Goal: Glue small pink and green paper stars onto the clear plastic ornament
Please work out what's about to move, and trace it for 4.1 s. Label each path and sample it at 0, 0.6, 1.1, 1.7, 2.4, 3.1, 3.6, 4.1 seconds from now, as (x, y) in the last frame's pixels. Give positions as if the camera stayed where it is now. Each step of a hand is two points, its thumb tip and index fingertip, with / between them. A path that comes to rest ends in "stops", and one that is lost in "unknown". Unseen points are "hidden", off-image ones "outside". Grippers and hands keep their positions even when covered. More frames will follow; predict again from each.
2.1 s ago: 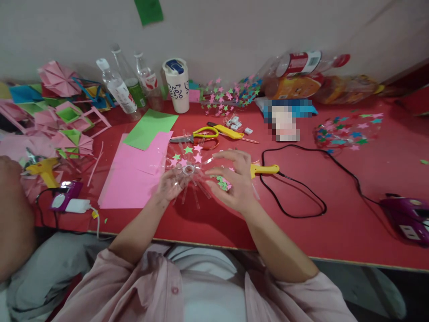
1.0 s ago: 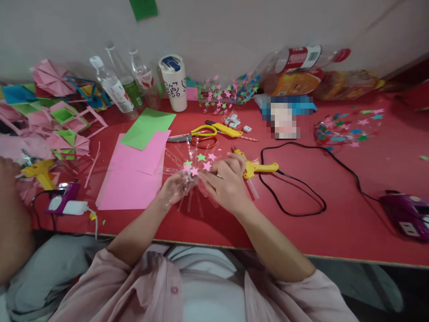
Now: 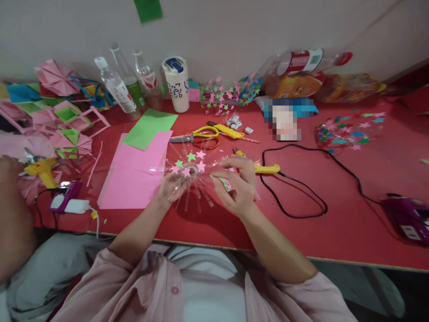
left hand: (183, 173)/(185, 166) (183, 173)/(186, 168) (192, 178)/(192, 174) (183, 171)/(186, 165) (181, 173)/(181, 168) (180, 170)/(178, 164) (183, 173)/(182, 162) (183, 174)/(184, 162)
right hand: (216, 177)/(211, 176) (201, 175)/(200, 174) (203, 175)/(199, 177) (199, 179)/(199, 177) (218, 180)/(214, 176) (215, 175)/(212, 173) (204, 172)/(199, 170) (201, 173)/(198, 176)

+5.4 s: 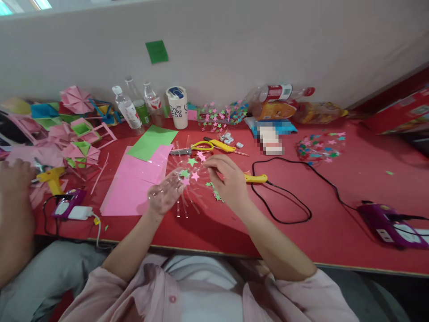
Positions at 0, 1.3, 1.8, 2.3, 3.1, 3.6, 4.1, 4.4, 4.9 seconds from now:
clear plastic ornament with stars: (183, 176) (172, 160) (169, 159) (165, 158) stops
scissors with yellow and red handles: (191, 150) hidden (196, 148) (196, 148) (215, 192) (202, 192) (199, 192) stops
left hand: (165, 180)/(172, 175) (167, 161)/(162, 154) (165, 159)/(159, 156) (160, 158)/(156, 154) (164, 159)/(158, 156) (163, 159)/(157, 155) (163, 159)/(159, 157) stops

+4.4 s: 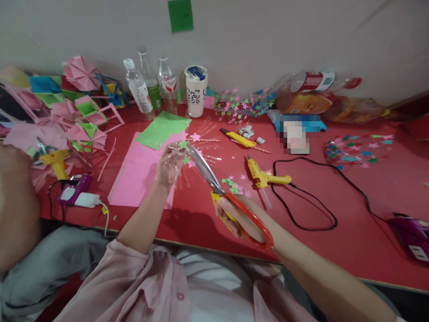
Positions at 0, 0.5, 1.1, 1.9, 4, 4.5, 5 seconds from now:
clear plastic ornament with stars: (182, 150) (182, 150) (182, 150) (182, 151) hidden (179, 150) (190, 157)
scissors with yellow and red handles: (222, 192) (221, 193) (221, 193) (225, 196) (236, 185) (236, 148) (209, 151)
right hand: (215, 196)/(221, 216) (211, 198)/(221, 217) (212, 197)/(221, 214) (216, 199)/(226, 218) (220, 200)/(227, 198) (241, 157)/(241, 150) (209, 152)/(210, 146)

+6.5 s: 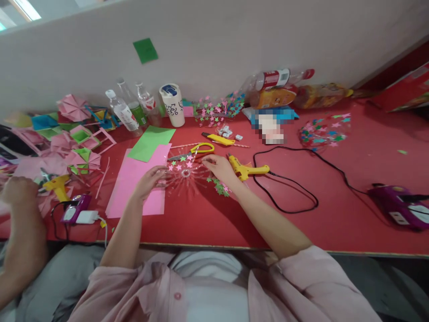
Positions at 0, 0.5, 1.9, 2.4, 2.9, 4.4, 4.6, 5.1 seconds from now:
left hand: (166, 171)/(167, 169) (145, 155)/(143, 158) (154, 155)/(158, 159) (153, 152)/(158, 158) (188, 171)/(188, 179) (219, 178)/(216, 182) (220, 180)/(217, 181) (219, 174)/(220, 181)
right hand: (204, 162)/(201, 162) (214, 183)/(213, 184) (222, 185)/(222, 186) (223, 185)/(221, 186) (221, 185)/(221, 187) (227, 177)/(226, 180) (228, 176)/(228, 179) (233, 169)/(227, 171)

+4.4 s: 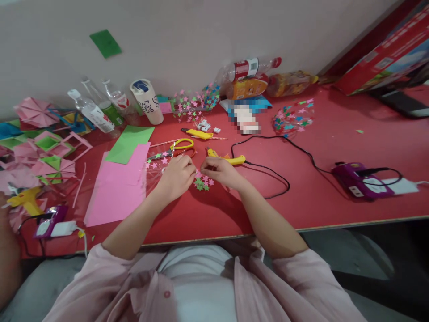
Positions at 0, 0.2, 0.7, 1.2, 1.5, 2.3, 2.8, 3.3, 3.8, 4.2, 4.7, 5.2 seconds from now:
yellow hot glue gun: (223, 159) (223, 159) (223, 159) (213, 162) (218, 163) (214, 163) (214, 163) (214, 163) (218, 156) (217, 160) (231, 166) (231, 166)
small pink paper star: hidden hidden (197, 169) (179, 159) (171, 153) (175, 154) (175, 154) (175, 154) (175, 156) (162, 160) (158, 170) (152, 166)
left hand: (195, 172)/(193, 176) (197, 173)/(195, 175) (193, 168)/(194, 174) (176, 159)/(177, 164) (167, 155)/(170, 159) (172, 155)/(175, 160) (172, 156)/(175, 161) (172, 156)/(175, 160) (171, 158)/(175, 160) (158, 162)/(159, 166) (157, 173)/(157, 174) (149, 166)/(151, 171)
right hand: (203, 170)/(203, 173) (205, 169)/(204, 171) (208, 161)/(203, 163) (222, 166)/(214, 160) (206, 171)/(205, 164) (204, 167)/(197, 165) (203, 167)/(202, 174) (203, 168)/(201, 173) (209, 160)/(217, 163) (227, 164)/(220, 159) (164, 175)/(159, 178) (166, 165)/(161, 167)

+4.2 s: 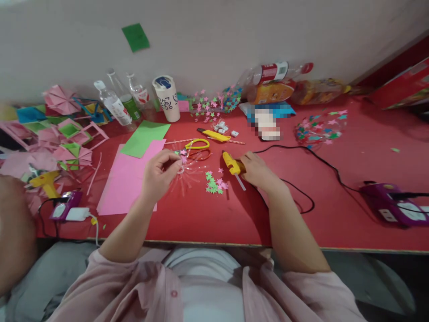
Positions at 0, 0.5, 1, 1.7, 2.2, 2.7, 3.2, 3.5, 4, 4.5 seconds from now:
yellow hot glue gun: (232, 165) (246, 172) stops
small pink paper star: (183, 160) (180, 170) (171, 164) (175, 163) (180, 162) (181, 163) (181, 161) stops
left hand: (179, 161)/(180, 166) (178, 172)/(178, 173) (168, 164)/(170, 169) (176, 164)/(177, 158) (176, 166)/(179, 160) (178, 167)/(180, 162) (178, 167)/(180, 162) (177, 165)/(180, 163) stops
right hand: (244, 170)/(236, 164) (186, 176)/(181, 178) (187, 165)/(183, 167) (185, 158)/(184, 159) (182, 162)/(181, 163) (183, 163)/(181, 164) (183, 160)/(182, 162) (183, 160)/(182, 161) (183, 160)/(181, 161) (182, 160)/(179, 160)

